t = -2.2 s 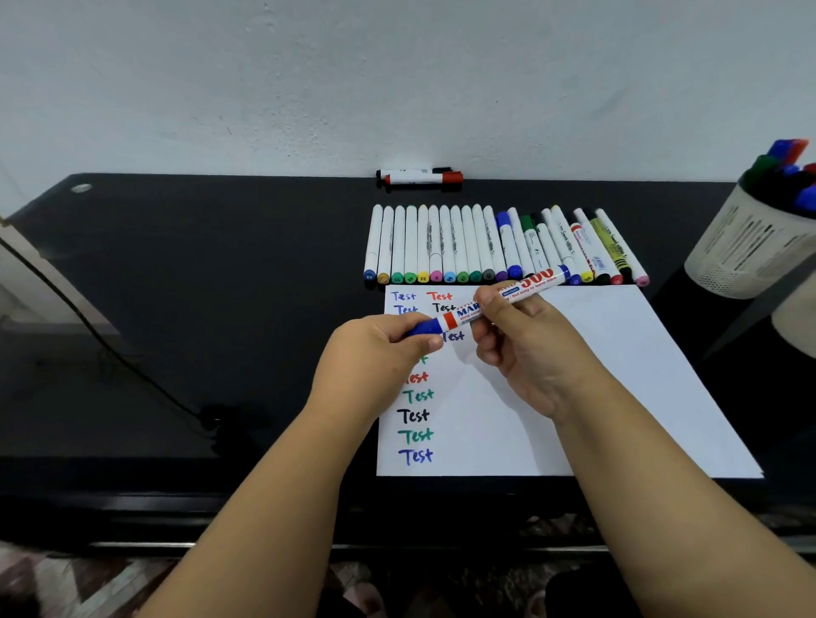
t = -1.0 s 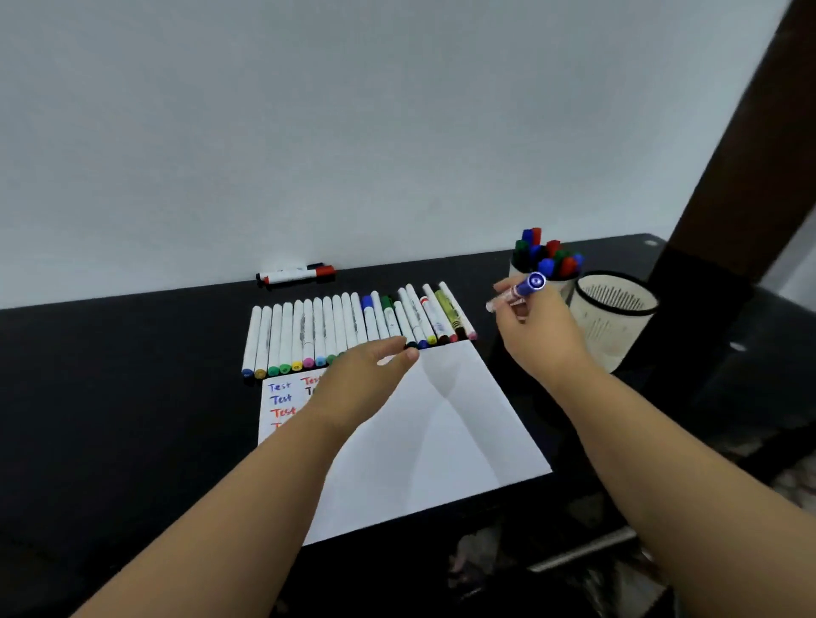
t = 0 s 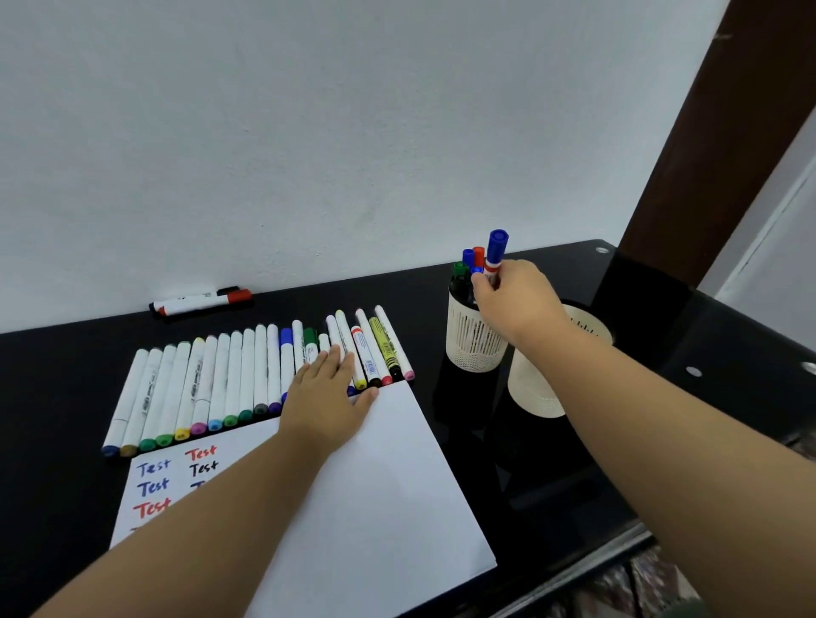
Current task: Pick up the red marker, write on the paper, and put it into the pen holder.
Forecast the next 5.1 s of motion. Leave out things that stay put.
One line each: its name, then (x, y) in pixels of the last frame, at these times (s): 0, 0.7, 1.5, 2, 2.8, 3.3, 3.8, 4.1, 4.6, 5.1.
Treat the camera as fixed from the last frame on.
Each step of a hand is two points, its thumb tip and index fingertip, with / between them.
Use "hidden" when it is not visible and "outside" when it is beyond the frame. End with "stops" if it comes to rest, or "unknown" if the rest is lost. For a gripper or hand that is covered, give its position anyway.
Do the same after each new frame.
white marker with blue cap and red lettering: (492, 265) (482, 272) (490, 286) (496, 295) stops
white marker with red cap: (205, 303) (205, 303) (205, 303) (205, 303) (218, 307) (228, 304) (222, 376) (229, 455) (231, 488) (214, 503)
left hand: (374, 377)/(348, 339) (374, 376)/(350, 338) (357, 382)/(340, 350) (236, 373)/(226, 339) (200, 379)/(196, 341) (199, 379)/(192, 344) (222, 441)/(221, 409) (206, 530)/(212, 544) (193, 550)/(196, 527) (179, 569)/(181, 603)
right hand: (475, 271)/(481, 288) (471, 275)/(484, 249) (441, 288)/(456, 297) (282, 310)/(298, 317) (217, 307)/(202, 291) (220, 304)/(225, 291) (190, 352)/(203, 345) (229, 425)/(211, 436) (190, 468)/(198, 503) (198, 475)/(189, 515)

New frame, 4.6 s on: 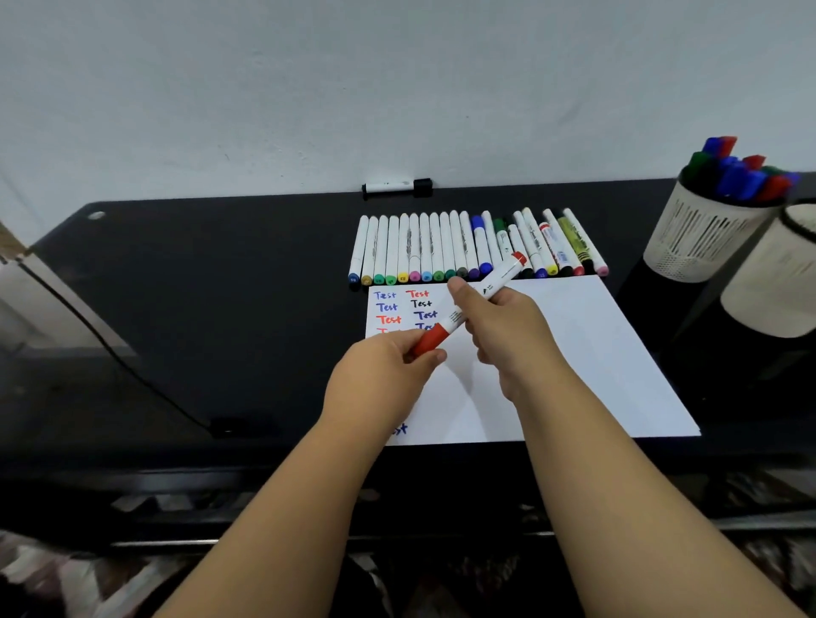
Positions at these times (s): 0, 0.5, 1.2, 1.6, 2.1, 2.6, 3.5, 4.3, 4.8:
white marker with red cap: (469, 305) (456, 312) (434, 315) (467, 298) (473, 310) (466, 312) (479, 313) (488, 312) (507, 299)
left hand: (445, 337)/(436, 330) (439, 344)/(434, 370) (419, 348)/(416, 378) (393, 352)/(396, 379) (392, 329)/(383, 314) (381, 324)/(378, 304) (392, 324)/(384, 300) (395, 326)/(390, 303) (405, 333)/(401, 307)
right hand: (451, 276)/(457, 301) (446, 288)/(443, 312) (427, 294)/(423, 314) (460, 278)/(455, 297) (443, 292)/(458, 314) (440, 298)/(457, 322) (455, 308)/(466, 320) (472, 304)/(484, 315) (484, 293)/(500, 299)

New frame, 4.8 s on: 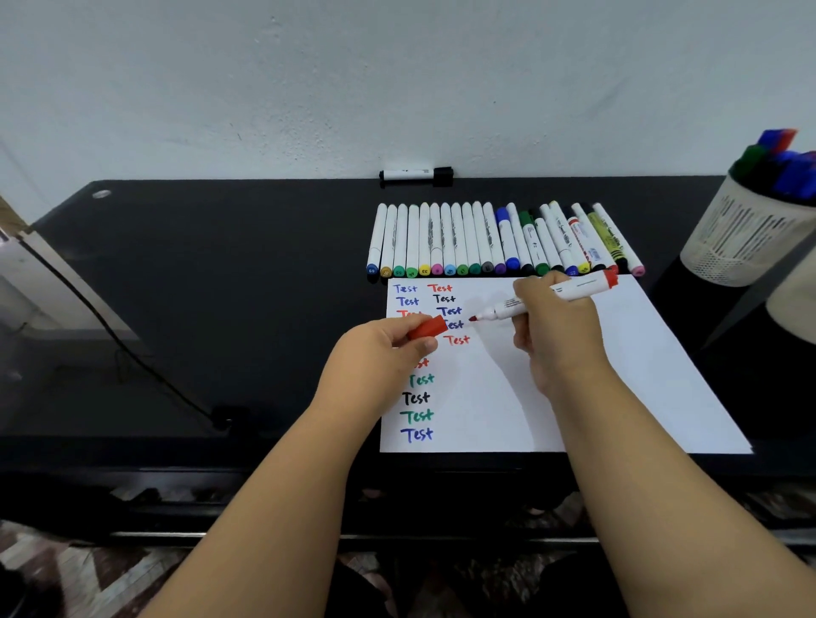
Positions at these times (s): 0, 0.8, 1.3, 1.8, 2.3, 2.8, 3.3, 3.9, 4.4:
white marker with red cap: (543, 297) (497, 300) (501, 310) (498, 310) (482, 303) (696, 232) outside outside (806, 164)
left hand: (431, 330)/(425, 302) (449, 324)/(452, 306) (459, 324)/(460, 316) (459, 326)/(462, 320) (447, 327)/(450, 324) (609, 260)/(571, 227) (609, 254)/(579, 214) (594, 265)/(570, 221) (593, 264)/(570, 220)
right hand: (517, 290)/(536, 297) (494, 269)/(478, 300) (496, 287)/(510, 302) (492, 288)/(498, 305) (518, 282)/(532, 253) (686, 238)/(683, 212) outside (810, 142)/(803, 166) (801, 162)/outside

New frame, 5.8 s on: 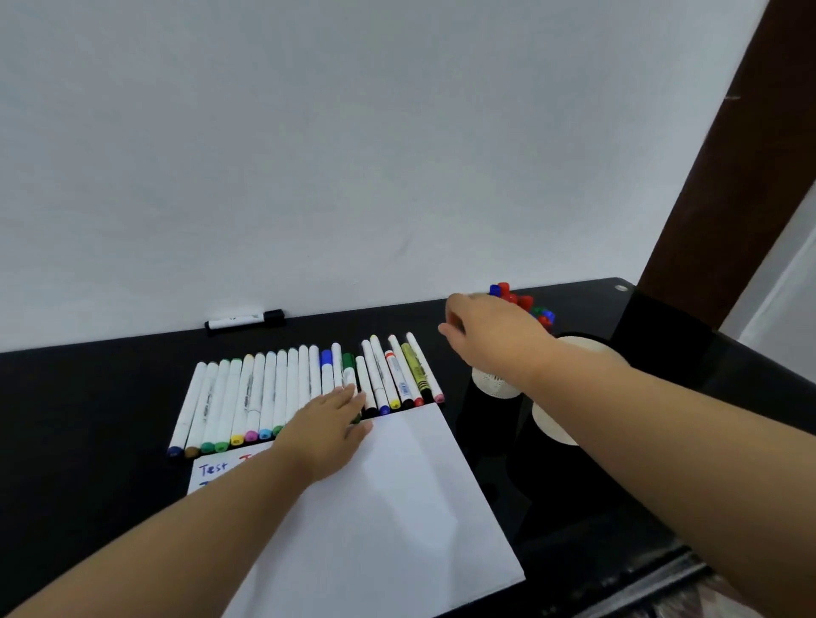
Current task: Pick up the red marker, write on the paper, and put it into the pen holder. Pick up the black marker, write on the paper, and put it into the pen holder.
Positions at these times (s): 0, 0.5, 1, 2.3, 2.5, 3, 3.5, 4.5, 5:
white marker with black cap: (245, 320) (245, 320) (240, 321) (316, 445) (321, 481) (319, 496) (297, 511) (256, 525) (332, 464)
left hand: (370, 413)/(366, 380) (255, 387)/(246, 359) (244, 393)/(237, 358) (285, 512)/(294, 523) (289, 546)/(301, 560) (294, 556)/(300, 536) (268, 567)/(269, 601) (223, 582)/outside (190, 616)/outside
right hand: (439, 320)/(450, 319) (298, 328)/(309, 335) (252, 329)/(233, 312) (309, 425)/(300, 444) (316, 461)/(305, 475) (305, 465)/(302, 500) (293, 470)/(283, 509) (255, 490)/(243, 529) (316, 453)/(303, 477)

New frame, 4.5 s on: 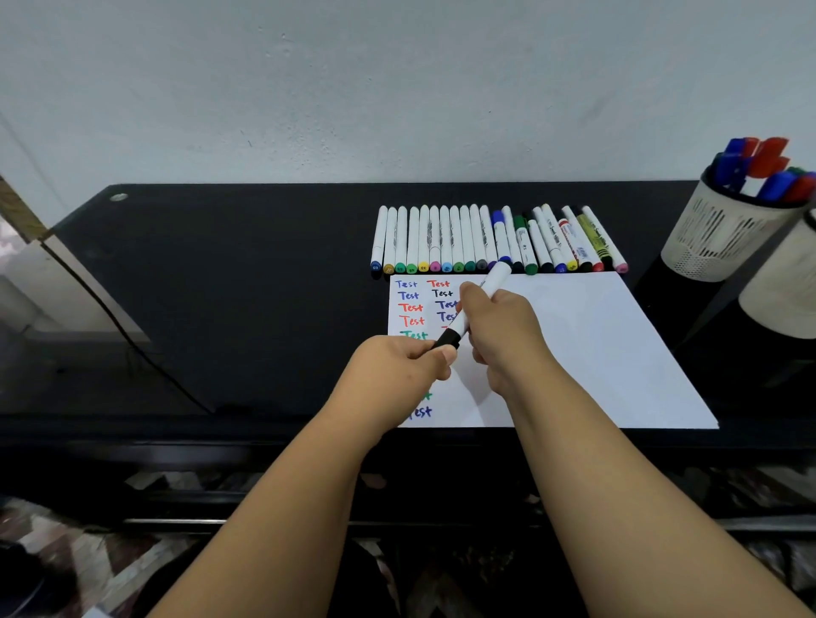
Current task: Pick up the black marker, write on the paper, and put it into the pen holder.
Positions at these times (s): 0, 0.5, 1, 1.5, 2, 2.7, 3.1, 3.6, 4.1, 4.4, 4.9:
white marker with black cap: (468, 313) (528, 287) (516, 297) (502, 311) (499, 313) (507, 315) (514, 314) (517, 312) (539, 298) (510, 305) (513, 306)
left hand: (452, 339)/(455, 366) (431, 352)/(439, 376) (415, 326)/(414, 321) (415, 319)/(409, 302) (416, 317)/(410, 302) (422, 318)/(416, 302) (425, 318)/(418, 301) (427, 322)/(425, 307) (458, 337)/(458, 316) (470, 333)/(474, 311) (475, 329)/(475, 315)
right hand: (466, 288)/(460, 311) (518, 272)/(506, 288) (485, 279)/(499, 296) (479, 295)/(495, 319) (475, 301)/(496, 321) (481, 303)/(502, 323) (492, 306)/(514, 323) (496, 306)/(516, 320) (509, 288)/(530, 297) (480, 287)/(507, 311) (514, 285)/(508, 299)

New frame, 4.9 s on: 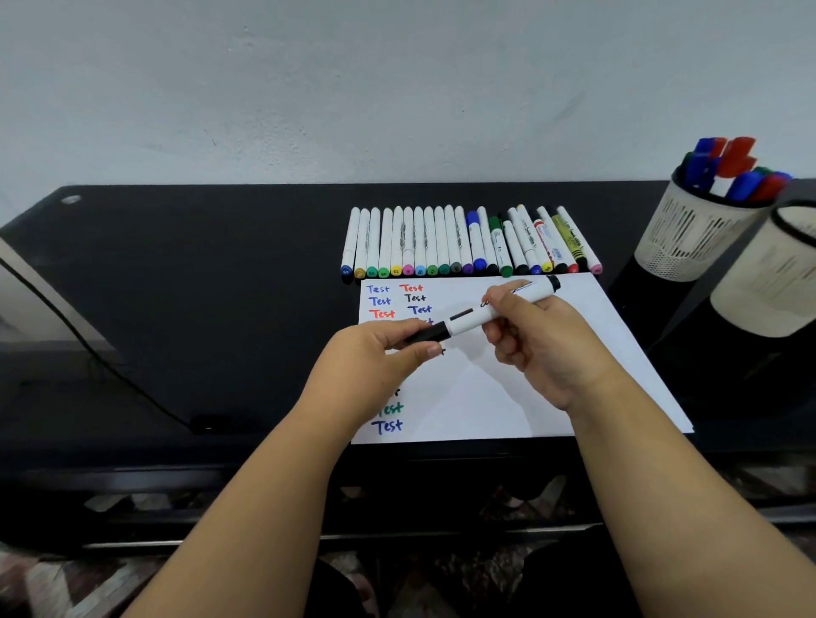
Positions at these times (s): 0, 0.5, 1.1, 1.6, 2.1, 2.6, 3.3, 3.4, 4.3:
white marker with black cap: (482, 313) (488, 314) (483, 305) (566, 299) outside outside (804, 239) (804, 239) outside
left hand: (445, 337)/(444, 323) (447, 334)/(455, 323) (447, 326)/(449, 318) (551, 308)/(537, 283) (628, 300)/(596, 263) (602, 306)/(576, 271) (600, 308)/(573, 272) (598, 308)/(571, 272) (576, 309)/(556, 274)
right hand: (486, 289)/(479, 304) (492, 296)/(492, 307) (505, 271)/(507, 285) (574, 304)/(553, 283) outside (803, 212)/outside (781, 216)/(794, 239) (778, 217)/(793, 238) (646, 215)/(643, 215)

